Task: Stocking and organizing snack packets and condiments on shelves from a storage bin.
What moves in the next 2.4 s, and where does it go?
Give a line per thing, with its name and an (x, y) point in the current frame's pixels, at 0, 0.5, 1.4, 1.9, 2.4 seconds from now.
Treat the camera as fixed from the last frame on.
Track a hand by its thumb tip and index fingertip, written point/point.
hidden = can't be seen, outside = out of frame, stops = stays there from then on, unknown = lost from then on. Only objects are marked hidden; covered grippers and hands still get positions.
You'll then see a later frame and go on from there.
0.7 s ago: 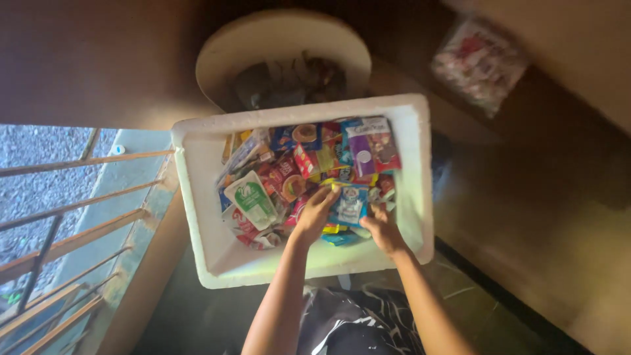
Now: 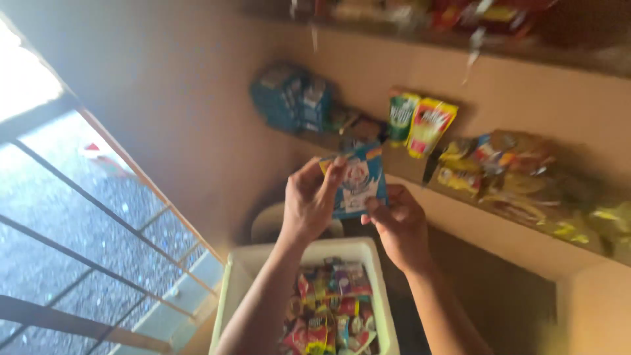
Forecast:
blue powdered milk sachet: (356, 180) (432, 86) (421, 29) (355, 154) (318, 181)
left hand: (339, 165)/(341, 178) (394, 70)/(362, 20) (421, 48)/(414, 13) (345, 154)/(347, 145) (308, 182)/(304, 166)
right hand: (374, 204)/(373, 194) (450, 136)/(484, 125) (409, 136)/(419, 121) (373, 164)/(388, 127) (319, 189)/(323, 171)

